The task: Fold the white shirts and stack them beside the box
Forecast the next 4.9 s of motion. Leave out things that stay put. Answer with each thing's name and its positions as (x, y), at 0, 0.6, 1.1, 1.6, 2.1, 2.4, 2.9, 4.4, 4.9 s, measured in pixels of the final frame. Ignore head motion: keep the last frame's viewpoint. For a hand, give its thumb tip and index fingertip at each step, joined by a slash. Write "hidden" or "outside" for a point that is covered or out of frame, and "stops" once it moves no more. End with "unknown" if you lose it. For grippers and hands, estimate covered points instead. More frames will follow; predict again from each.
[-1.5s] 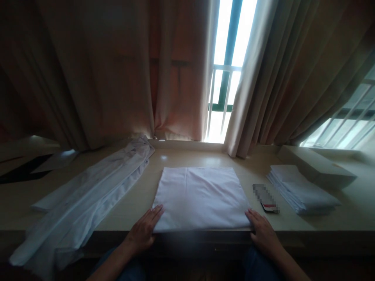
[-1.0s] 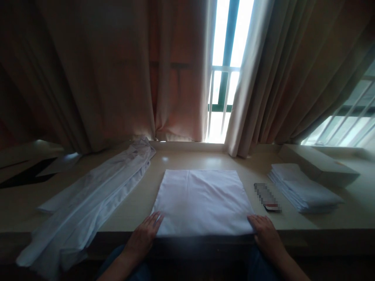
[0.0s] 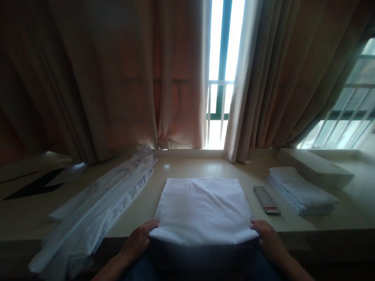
white shirt: (203, 212) (207, 200) (204, 187) (205, 194) (202, 193) (200, 196) stops
left hand: (147, 238)/(159, 228) (147, 192)/(153, 186) unknown
right hand: (265, 241)/(251, 230) (271, 200)/(262, 191) (246, 156)/(245, 158) unknown

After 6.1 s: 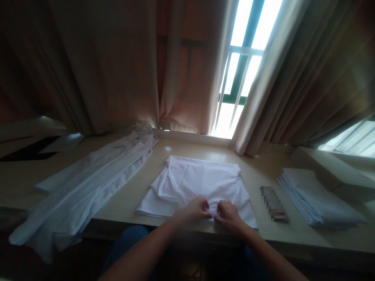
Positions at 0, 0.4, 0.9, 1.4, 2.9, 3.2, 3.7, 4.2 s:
left hand: (211, 217)/(209, 210) (199, 224)/(202, 206) (197, 236)/(200, 207) (204, 243)/(204, 212) (159, 189)/(154, 188) (160, 197)/(161, 186) (159, 188)/(154, 190) (164, 191)/(164, 190)
right hand: (217, 213)/(219, 213) (205, 223)/(203, 213) (213, 237)/(216, 214) (202, 221)/(207, 202) (200, 210)/(205, 196) (200, 211)/(206, 196) (197, 203)/(204, 190) (209, 180)/(206, 173)

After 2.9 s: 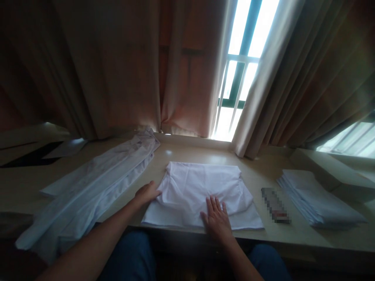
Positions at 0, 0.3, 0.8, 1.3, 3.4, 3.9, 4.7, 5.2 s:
white shirt: (203, 194) (204, 195) (204, 196) (203, 195) (238, 192) (212, 197) stops
left hand: (162, 192)/(157, 191) (163, 199)/(164, 189) (162, 191)/(157, 193) (167, 194)/(167, 193) (218, 217)/(212, 199) (177, 191)/(179, 186) (218, 202)/(224, 204) (217, 205)/(213, 205)
right hand: (203, 212)/(207, 198) (202, 213)/(208, 199) (200, 205)/(206, 192) (211, 182)/(207, 176) unknown

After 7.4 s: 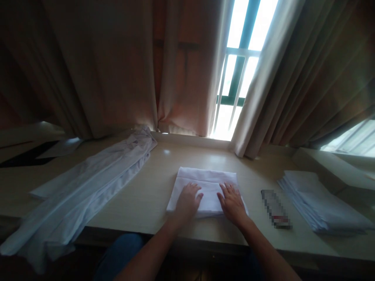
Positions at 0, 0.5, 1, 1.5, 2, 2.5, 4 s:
left hand: (200, 196)/(200, 189) (210, 215)/(206, 195) unknown
right hand: (221, 195)/(222, 186) (215, 205)/(219, 193) (219, 206)/(228, 194) (218, 206)/(227, 194) (219, 205)/(227, 193) (219, 206)/(226, 193) (225, 185)/(230, 181)

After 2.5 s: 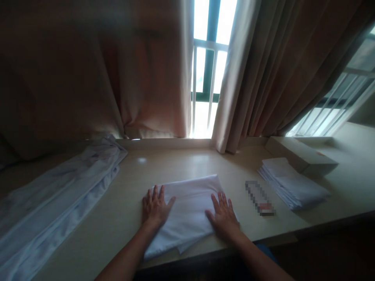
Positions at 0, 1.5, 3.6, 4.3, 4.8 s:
left hand: (173, 198)/(162, 187) (175, 199)/(176, 189) (207, 240)/(207, 210) unknown
right hand: (208, 211)/(214, 195) (211, 187)/(216, 181) (215, 175)/(216, 174) (235, 212)/(240, 202) (204, 209)/(209, 195)

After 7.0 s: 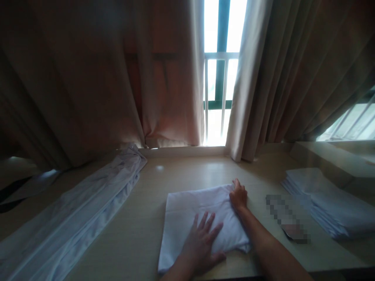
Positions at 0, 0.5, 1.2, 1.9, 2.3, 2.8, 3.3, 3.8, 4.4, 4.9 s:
white shirt: (203, 223) (202, 225) (203, 225) (203, 225) (203, 225) (203, 225) (203, 225) (203, 225) (205, 237) (207, 253)
right hand: (234, 191)/(236, 179) (217, 193)/(216, 187) (213, 196)/(219, 185) (213, 196)/(219, 185) (180, 229)/(186, 209) (229, 220)/(232, 206) (228, 221)/(232, 207) (230, 226)/(234, 210) (235, 273)/(236, 235) outside/(255, 280)

